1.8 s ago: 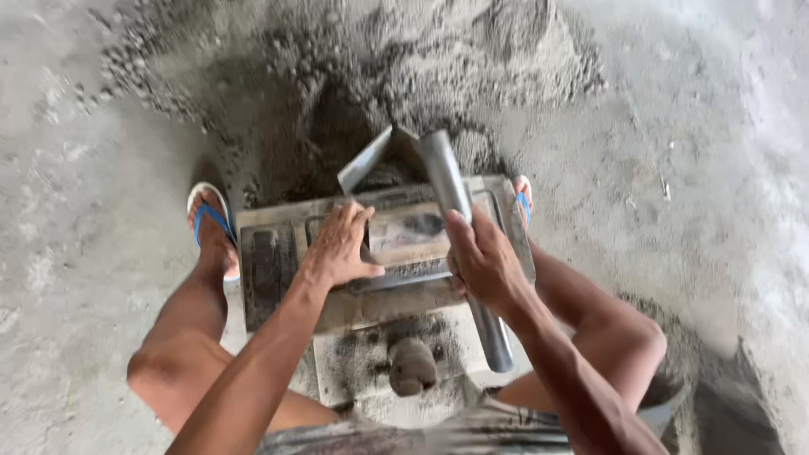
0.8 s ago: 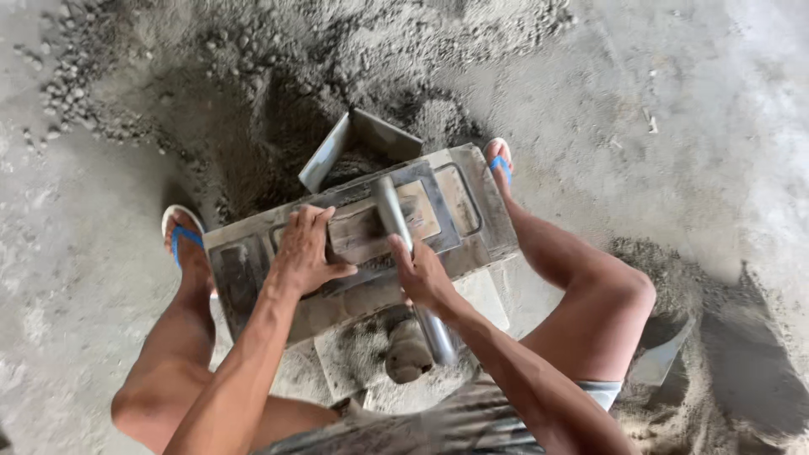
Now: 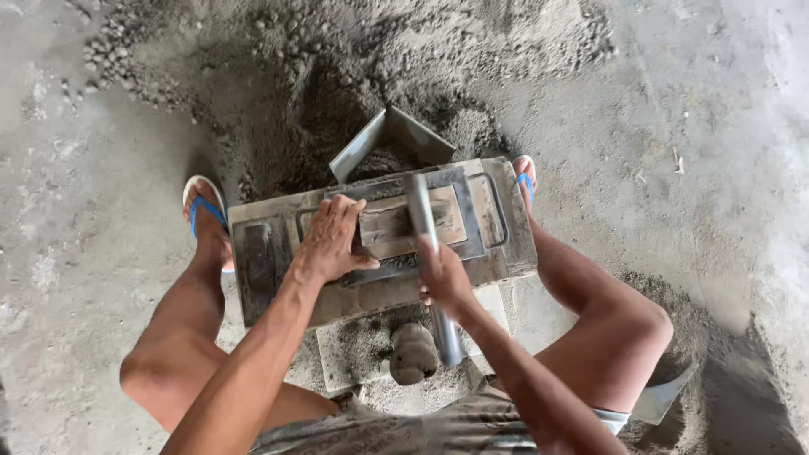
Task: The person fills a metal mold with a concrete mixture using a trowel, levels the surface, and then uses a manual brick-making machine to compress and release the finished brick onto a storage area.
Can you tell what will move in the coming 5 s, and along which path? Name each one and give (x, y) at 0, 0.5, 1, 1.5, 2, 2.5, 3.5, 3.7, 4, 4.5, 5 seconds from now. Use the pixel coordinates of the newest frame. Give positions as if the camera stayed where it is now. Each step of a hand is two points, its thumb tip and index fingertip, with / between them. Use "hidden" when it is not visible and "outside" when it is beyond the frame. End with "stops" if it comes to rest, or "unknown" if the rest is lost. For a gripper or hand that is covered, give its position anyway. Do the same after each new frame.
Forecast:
steel pipe: (434, 268) (450, 287) (486, 222) (483, 234) stops
wooden tamping block with handle: (404, 221) (403, 222) (421, 210) (356, 238) outside (175, 417) hidden hidden hidden hidden hidden
flat sheet-metal trowel: (662, 396) (662, 396) (662, 396) (662, 396) hidden hidden hidden hidden hidden (693, 420) (570, 392)
left hand: (377, 272)/(362, 213) (370, 273)/(355, 210) (423, 250)/(412, 205) (380, 255)/(370, 210) (91, 359)/outside (241, 380)/(211, 371) (387, 301)/(375, 265) (437, 274)/(408, 238) (651, 291)/(647, 258) (780, 418)/(733, 393) (764, 406)/(722, 385)
right hand: (425, 243)/(417, 268) (445, 257)/(434, 288) (501, 232)/(502, 231) (406, 235)/(384, 207) (15, 390)/outside (217, 374)/(196, 360) (390, 257)/(404, 223) (465, 230)/(485, 204) (725, 299)/(721, 283) (678, 429)/(672, 430) (571, 384)/(560, 384)

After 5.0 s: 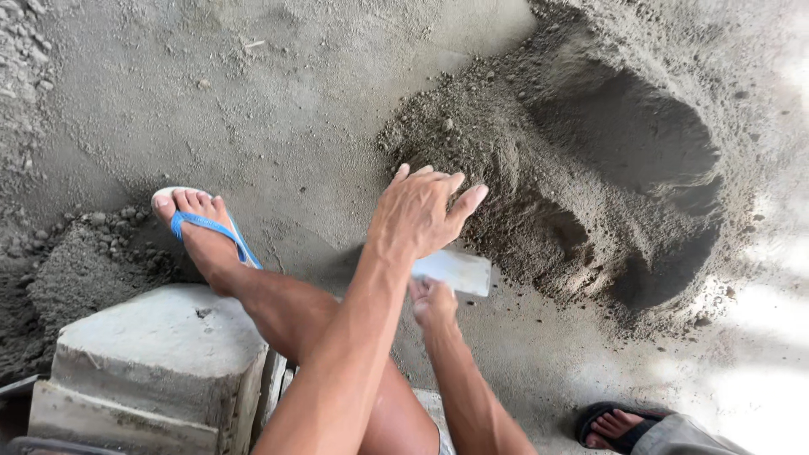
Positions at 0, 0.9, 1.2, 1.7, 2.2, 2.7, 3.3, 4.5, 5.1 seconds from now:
flat sheet-metal trowel: (449, 272) (218, 297) outside outside outside outside outside (92, 361) (331, 258)
left hand: (483, 196)/(461, 187) outside outside outside outside outside outside outside (109, 435)/(124, 386)
right hand: (429, 284)/(430, 286) (250, 326)/(263, 314) outside outside outside outside outside outside (337, 296)/(312, 263)

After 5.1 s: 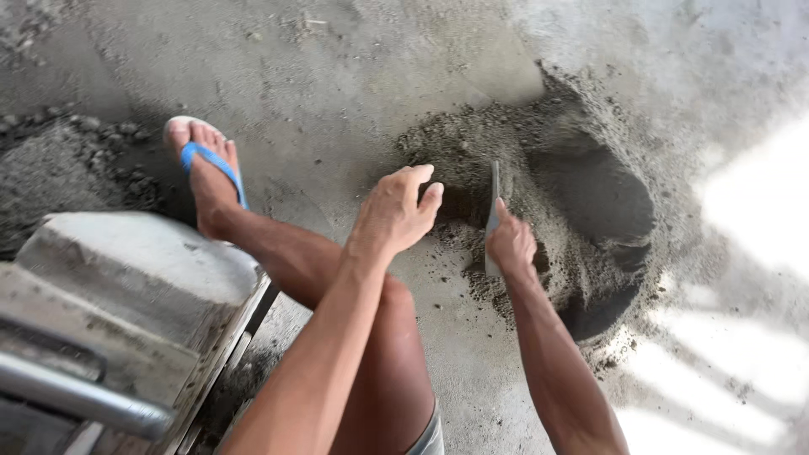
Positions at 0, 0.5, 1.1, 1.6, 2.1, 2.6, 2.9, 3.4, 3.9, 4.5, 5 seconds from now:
steel pipe: (51, 387) (51, 387) (51, 387) (227, 261) (221, 252) (205, 302) outside outside (117, 368) (74, 376) (120, 361)
flat sheet-metal trowel: (493, 217) (618, 306) stops
dark metal press plate with handle: (108, 366) (108, 366) (108, 366) (209, 287) (236, 278) (231, 276) (222, 275) stops
left hand: (436, 193)/(431, 177) (181, 269)/(196, 250) (41, 400)/(3, 438) (175, 326)/(145, 298) (217, 304)/(193, 277) (222, 303)/(189, 262) (192, 331)/(146, 277) (178, 360)/(125, 303) (180, 351)/(129, 297) (179, 352)/(123, 299) (175, 354)/(121, 302)
right hand: (494, 242)/(495, 208) (222, 273)/(244, 274) (142, 335)/(110, 313) (304, 242)/(326, 242) (296, 237)/(319, 234) (268, 267)/(298, 246) (24, 324)/(99, 339) (82, 374)/(54, 368) (164, 314)/(191, 337) (104, 336)/(173, 347) (152, 336)/(191, 342)

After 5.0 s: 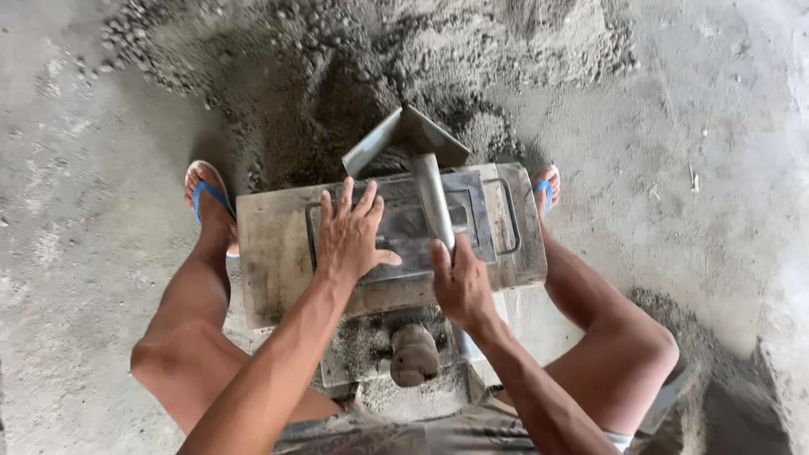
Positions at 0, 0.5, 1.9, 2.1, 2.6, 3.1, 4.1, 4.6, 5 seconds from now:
steel pipe: (445, 253) (454, 267) (521, 225) stops
dark metal press plate with handle: (402, 224) (414, 223) (410, 224) (398, 181) (415, 292) (396, 207) (435, 391) (432, 384) (432, 384)
metal brick mold with handles: (408, 227) (408, 227) (411, 227) (398, 184) (415, 293) (396, 208) (434, 384) (419, 337) (415, 330)
left hand: (400, 267)/(381, 207) (405, 265)/(384, 208) (313, 208)/(321, 225) (314, 132)/(311, 154) (333, 237)/(325, 250) (295, 202)/(299, 223) (333, 362)/(339, 389) (342, 333)/(345, 346) (347, 344)/(344, 356)
right hand: (438, 247)/(438, 265) (446, 245)/(438, 271) (474, 168)/(474, 171) (486, 154)/(482, 165) (524, 278)/(514, 291) (477, 146)/(470, 165) (512, 326)/(506, 351) (495, 325)/(503, 320) (502, 298)/(489, 288)

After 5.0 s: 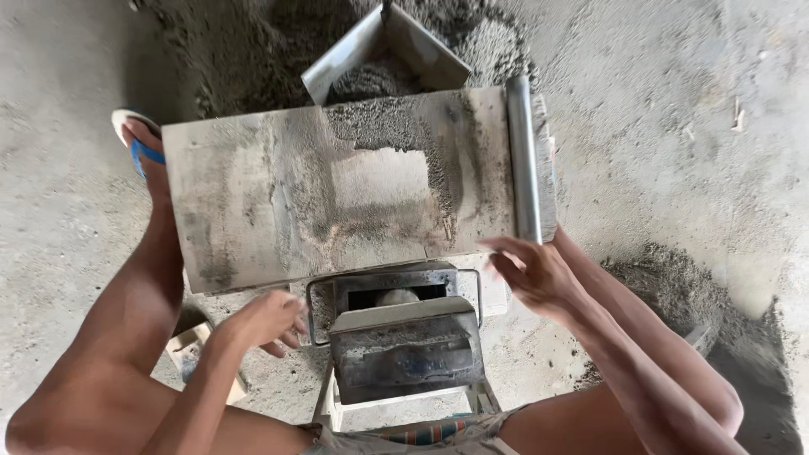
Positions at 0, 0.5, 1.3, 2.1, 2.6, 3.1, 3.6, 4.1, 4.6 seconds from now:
dark metal press plate with handle: (407, 356) (407, 356) (407, 356) (407, 356) (422, 351) (392, 316) (209, 215) (224, 227) (224, 227)
gray concrete brick: (402, 315) (402, 315) (402, 315) (402, 315) (402, 315) (402, 315) (402, 315) (402, 315) (403, 336)
left hand: (308, 311)/(308, 322) (382, 238)/(384, 239) (420, 222)/(419, 223) (427, 245)/(430, 253) (448, 424)/(420, 366) (410, 372)/(395, 324) (228, 209)/(198, 214) (288, 312)/(327, 316) (295, 294)/(348, 299)
right hand: (495, 264)/(479, 249) (454, 259)/(448, 225) (465, 250)/(468, 251) (534, 254)/(529, 234) (490, 369)/(484, 355) (459, 346)/(442, 326) (210, 190)/(187, 168) (522, 304)/(512, 301) (477, 289)/(458, 305)

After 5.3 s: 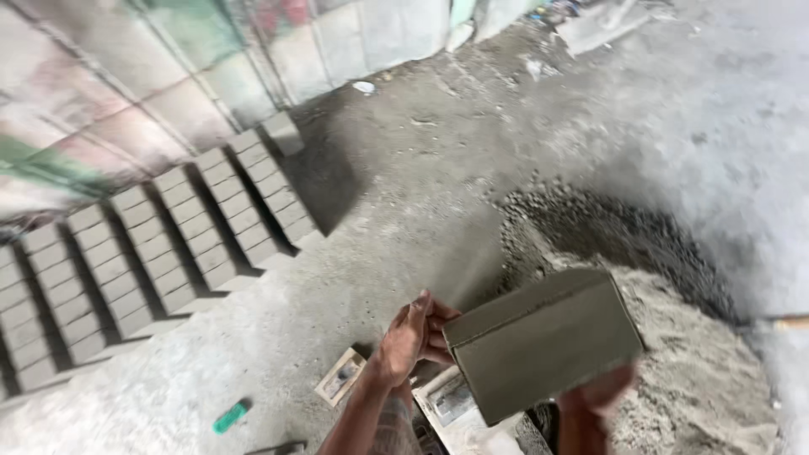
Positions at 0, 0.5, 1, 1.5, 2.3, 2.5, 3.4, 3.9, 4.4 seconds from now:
gray concrete brick: (544, 344) (337, 140) outside (253, 71) (301, 138) (312, 146) (307, 142) (253, 105) hidden
thin rectangular metal base plate: hidden hidden hidden hidden hidden hidden hidden (301, 124) (231, 107)
left hand: (427, 298)/(459, 325) (265, 171)/(285, 155) outside (223, 72)/(228, 74) (282, 143)/(283, 145) (285, 148)/(286, 150) (298, 163)/(303, 166) (284, 136)/(293, 138) (248, 168)/(238, 178)
right hand: (619, 336)/(592, 323) (369, 113)/(342, 116) outside (284, 73)/(286, 77) (317, 145)/(317, 147) (335, 155)/(336, 158) (324, 148)/(328, 153) (297, 100)/(299, 107) (214, 72)/(203, 69)

